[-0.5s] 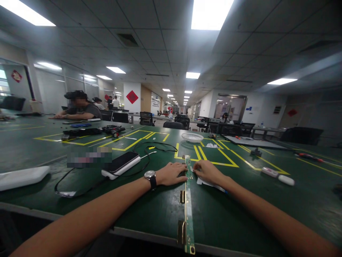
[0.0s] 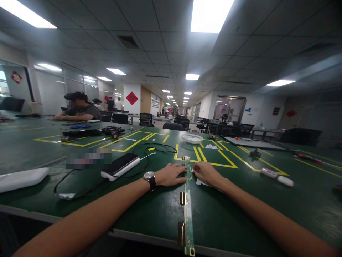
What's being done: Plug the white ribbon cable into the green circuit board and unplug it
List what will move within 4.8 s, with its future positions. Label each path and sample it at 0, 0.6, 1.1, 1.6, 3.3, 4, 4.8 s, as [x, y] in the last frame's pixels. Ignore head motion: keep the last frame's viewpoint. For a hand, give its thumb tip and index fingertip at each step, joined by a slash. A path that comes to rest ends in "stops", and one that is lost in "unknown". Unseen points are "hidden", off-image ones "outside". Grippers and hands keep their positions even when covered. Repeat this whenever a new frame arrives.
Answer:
long green circuit board: [188, 193] [186, 193] [185, 193] [180, 178] [184, 169] [180, 188] [181, 190]
white ribbon cable with blue tip: [208, 185] [209, 184] [210, 183] [223, 181] stops
left hand: [188, 180]/[189, 173] [187, 180]/[190, 172] [186, 178]/[190, 171] [179, 166]/[182, 163] [175, 165]/[175, 164] [184, 178]/[188, 167] [186, 181]/[190, 171]
right hand: [195, 171]/[194, 171] [194, 172]/[193, 173] [194, 170]/[192, 172] [203, 169]/[195, 169] unknown

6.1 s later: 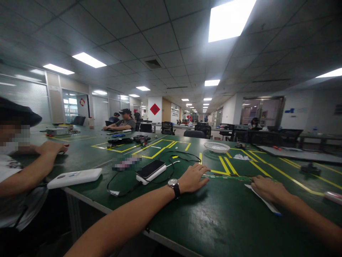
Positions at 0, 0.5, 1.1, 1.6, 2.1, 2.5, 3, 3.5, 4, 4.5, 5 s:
long green circuit board: [227, 177] [225, 177] [218, 179] [207, 204] [215, 210] [216, 210] [216, 210] [216, 211] [212, 209] [211, 208] [218, 177]
white ribbon cable with blue tip: [263, 200] [263, 200] [263, 200] [262, 200] [244, 205] [241, 204] [241, 205] [239, 202] stops
left hand: [210, 180]/[211, 171] [209, 179]/[210, 171] [210, 180]/[211, 174] [214, 195]/[220, 188] [217, 197]/[220, 190] [216, 197]/[216, 190] [215, 197]/[216, 191] [215, 197]/[217, 190] [213, 195]/[218, 189] [212, 184]/[214, 182] [205, 179]/[208, 175]
right hand: [251, 182]/[251, 184] [244, 183]/[241, 177] [231, 181]/[227, 178] [248, 183]/[250, 182] [226, 187]/[225, 186] [223, 186]/[222, 185] [223, 185]/[224, 186] [221, 184]/[220, 185] [221, 185]/[222, 187] [224, 183]/[212, 183] [237, 181]/[236, 182]

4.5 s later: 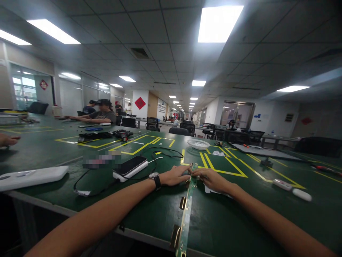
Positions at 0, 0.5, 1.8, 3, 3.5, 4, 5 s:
long green circuit board: [189, 200] [197, 172] [195, 173] [189, 203] [189, 203] [189, 203] [187, 197]
left hand: [191, 178]/[193, 176] [186, 174]/[188, 170] [185, 171]/[188, 167] [192, 186]/[194, 181] [190, 186]/[192, 181] [190, 186]/[192, 181] [183, 170]/[187, 169]
right hand: [202, 177]/[191, 177] [213, 175]/[212, 175] [202, 176]/[199, 176] [208, 179]/[209, 179] [198, 180]/[196, 177] [197, 179]/[195, 177] [204, 179]/[194, 178]

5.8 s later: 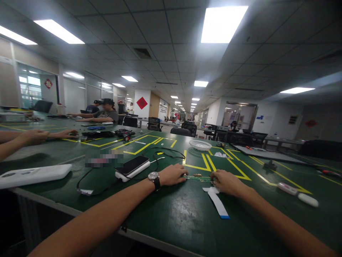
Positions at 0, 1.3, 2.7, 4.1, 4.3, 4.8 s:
long green circuit board: [199, 178] [199, 177] [197, 176] [190, 203] stops
left hand: [185, 180]/[188, 176] [183, 174]/[185, 173] [187, 173]/[189, 168] [195, 190]/[196, 180] stops
right hand: [216, 181]/[211, 179] [214, 182]/[211, 181] [204, 182]/[201, 178] [208, 183]/[209, 183] [203, 182]/[201, 178] [200, 180]/[199, 179]

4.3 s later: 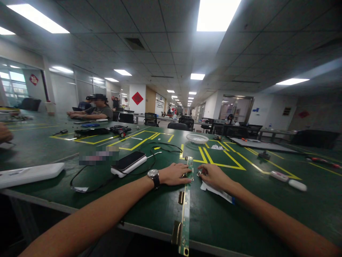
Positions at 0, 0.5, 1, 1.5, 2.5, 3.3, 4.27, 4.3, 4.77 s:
long green circuit board: [187, 194] [187, 194] [183, 194] [182, 193] [195, 168] [193, 194] [194, 198] stops
white ribbon cable with blue tip: [216, 192] [210, 188] [211, 186] [213, 186] [222, 187] [222, 187] [217, 189] stops
left hand: [192, 182]/[193, 172] [191, 183]/[193, 172] [189, 183]/[193, 173] [189, 183]/[193, 173] [187, 171]/[190, 166] [189, 179]/[192, 170] stops
right hand: [199, 174]/[197, 170] [197, 172]/[196, 171] [197, 172]/[196, 175] [197, 170]/[193, 172] [209, 169]/[206, 166] [204, 169]/[197, 165] [200, 174]/[199, 173] stops

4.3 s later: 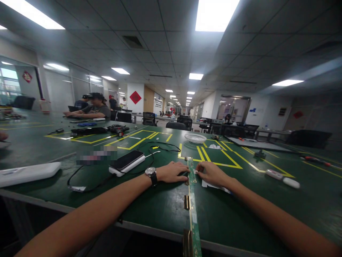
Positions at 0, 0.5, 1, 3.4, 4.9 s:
long green circuit board: [192, 196] [192, 196] [190, 195] [217, 166] [206, 198]
white ribbon cable with blue tip: [214, 186] [212, 186] [212, 184] [244, 187] [225, 186]
left hand: [188, 180]/[192, 174] [188, 179]/[192, 174] [187, 179]/[192, 173] [196, 184]/[211, 180] [194, 181]/[193, 176]
right hand: [199, 173]/[197, 172] [197, 173]/[196, 172] [198, 173]/[197, 174] [209, 169]/[206, 167] [205, 175]/[204, 174]

